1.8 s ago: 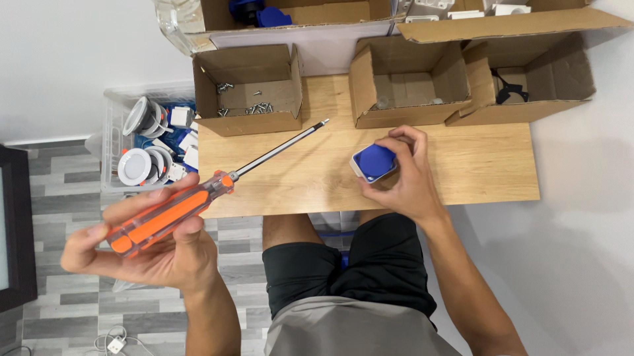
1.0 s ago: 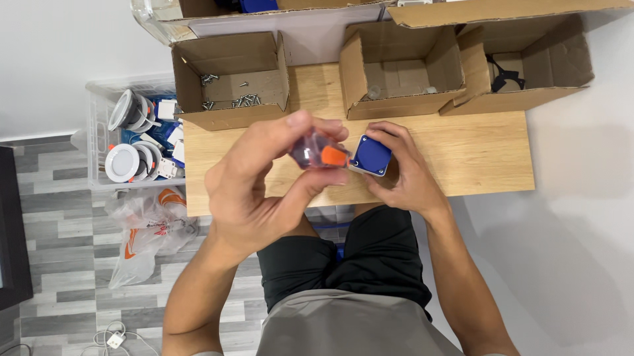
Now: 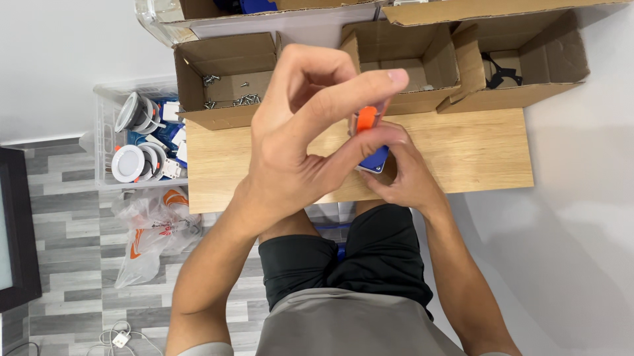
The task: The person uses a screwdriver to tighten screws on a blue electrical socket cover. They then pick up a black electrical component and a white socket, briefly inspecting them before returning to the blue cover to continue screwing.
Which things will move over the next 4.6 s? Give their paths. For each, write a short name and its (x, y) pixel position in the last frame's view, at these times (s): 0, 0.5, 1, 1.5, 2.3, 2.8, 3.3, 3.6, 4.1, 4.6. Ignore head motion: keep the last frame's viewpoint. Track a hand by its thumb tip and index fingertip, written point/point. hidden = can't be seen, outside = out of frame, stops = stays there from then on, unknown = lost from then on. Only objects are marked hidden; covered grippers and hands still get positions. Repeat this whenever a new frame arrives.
orange-handled screwdriver: (367, 119) (364, 105) (377, 106) (378, 107) (376, 101) (380, 106) (374, 99) (384, 89) (375, 95) (380, 85)
left hand: (400, 124)/(391, 76) (366, 119)/(380, 61) (347, 134)/(290, 72) (413, 132)/(377, 62) (399, 128)/(361, 60) (356, 112)/(389, 81) (396, 124)/(372, 61) (366, 111)/(376, 61) (393, 119)/(359, 71) (359, 106)/(370, 61)
right hand: (361, 171)/(367, 131) (362, 174)/(365, 128) (370, 174)/(371, 131) (363, 169)/(370, 143) (365, 171)/(370, 136) (363, 172)/(374, 134) (365, 170)/(367, 130) stops

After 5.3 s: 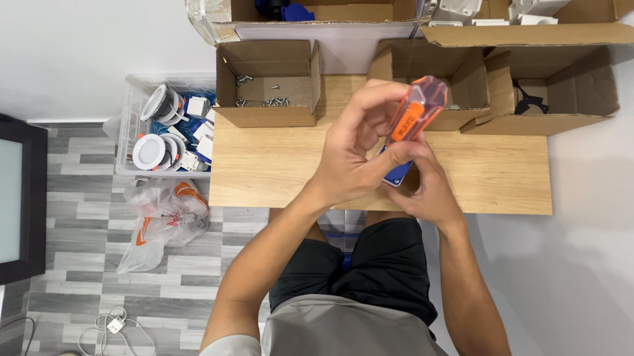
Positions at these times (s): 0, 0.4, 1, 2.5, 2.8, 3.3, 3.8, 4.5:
orange-handled screwdriver: (411, 117) (418, 104) (413, 110) (407, 109) (403, 100) stops
left hand: (421, 149)/(408, 94) (396, 122)/(423, 87) (429, 143)/(399, 97) (387, 100)/(424, 98) (398, 129)/(395, 78) (386, 119)/(400, 81) (378, 111)/(395, 74) (382, 117)/(406, 85)

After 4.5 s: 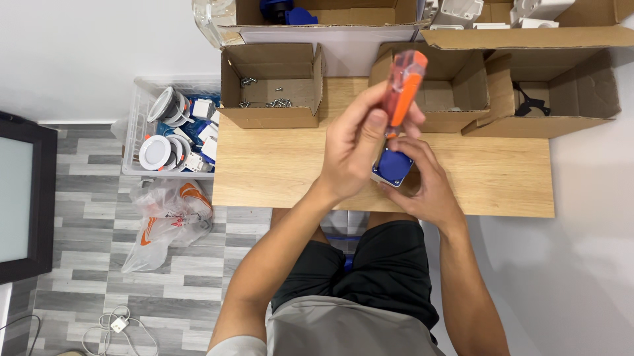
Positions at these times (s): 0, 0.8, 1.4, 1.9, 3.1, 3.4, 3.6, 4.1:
orange-handled screwdriver: (400, 101) (393, 98) (409, 112) (426, 166) (314, 155) (293, 160) stops
white socket box with blue cover: (392, 167) (391, 167) (389, 172) (390, 173) (370, 177) (348, 173) (355, 166) (359, 168)
left hand: (382, 118)/(406, 87) (379, 104)/(414, 76) (399, 107)/(429, 147) (408, 144)/(433, 157) (343, 167)/(345, 150) (336, 183)/(334, 135) (350, 188)/(335, 136) (353, 193)/(345, 162)
right hand: (380, 185)/(390, 146) (378, 185)/(391, 144) (381, 188)/(390, 152) (379, 190)/(388, 168) (363, 203)/(367, 163) (348, 197)/(340, 165) (346, 204)/(359, 145) (358, 191)/(364, 150)

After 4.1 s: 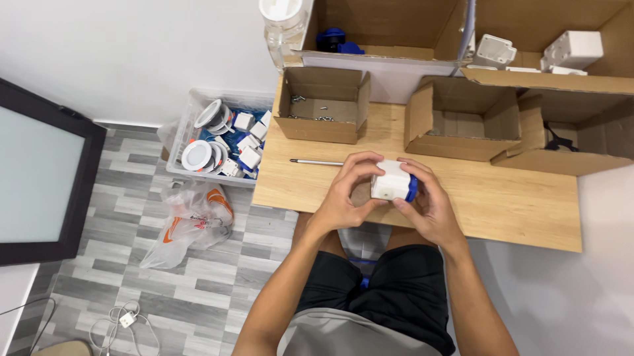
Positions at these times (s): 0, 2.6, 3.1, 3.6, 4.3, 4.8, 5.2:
white socket box with blue cover: (393, 183) (248, 164) (249, 156) stops
left hand: (390, 202)/(387, 172) (224, 160)/(230, 167) (248, 174)/(250, 172) (329, 257)/(322, 244) (343, 242)/(337, 232) (342, 239)/(337, 231) (345, 238)/(342, 231)

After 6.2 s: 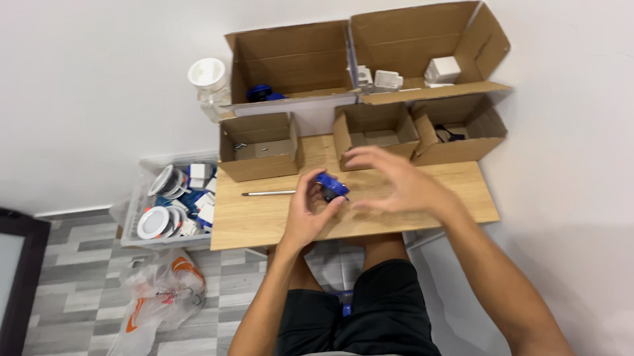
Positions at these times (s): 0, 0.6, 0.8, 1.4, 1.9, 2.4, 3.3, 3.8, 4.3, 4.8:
blue socket cover with black terminal block: (332, 187) (330, 202) (335, 203) (343, 209) (347, 211) (346, 210) (355, 216) (355, 215) (353, 222) (348, 241)
black rubber gasket: hidden hidden hidden hidden (445, 124) (404, 160) (356, 209) (356, 210) (354, 219) (349, 238)
left hand: (342, 201)/(323, 170) (348, 212)/(331, 196) (348, 216)/(336, 199) (358, 224)/(350, 200) (357, 225)/(341, 202) (355, 224)/(344, 199) (370, 234)/(338, 205) (360, 236)/(351, 199) (359, 236)/(348, 210) (357, 256)/(340, 234)
right hand: (355, 205)/(347, 166) (447, 142)/(455, 136) (446, 144)/(448, 137) (449, 141)/(450, 138) (460, 123)/(447, 118) (416, 164)/(417, 152) (369, 215)/(364, 212) (367, 223)/(364, 221) (367, 229)/(364, 225) (361, 249)/(360, 246)

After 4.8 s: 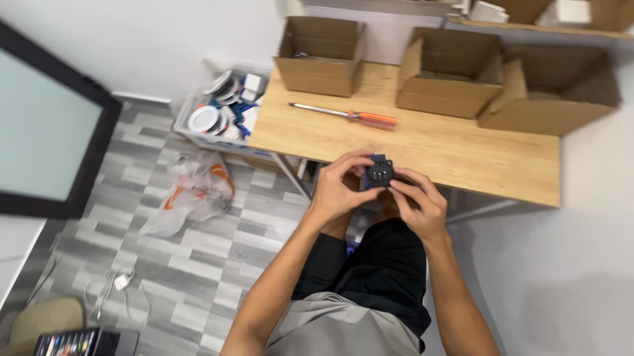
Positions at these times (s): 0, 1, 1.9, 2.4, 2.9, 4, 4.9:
blue socket cover with black terminal block: (378, 173) (217, 223) outside outside outside outside outside
black rubber gasket: (380, 170) (214, 221) outside outside outside outside hidden
left hand: (383, 190)/(373, 163) (222, 236)/(200, 221) outside outside outside outside outside
right hand: (389, 185)/(389, 181) (233, 232)/(227, 223) outside outside outside outside unknown

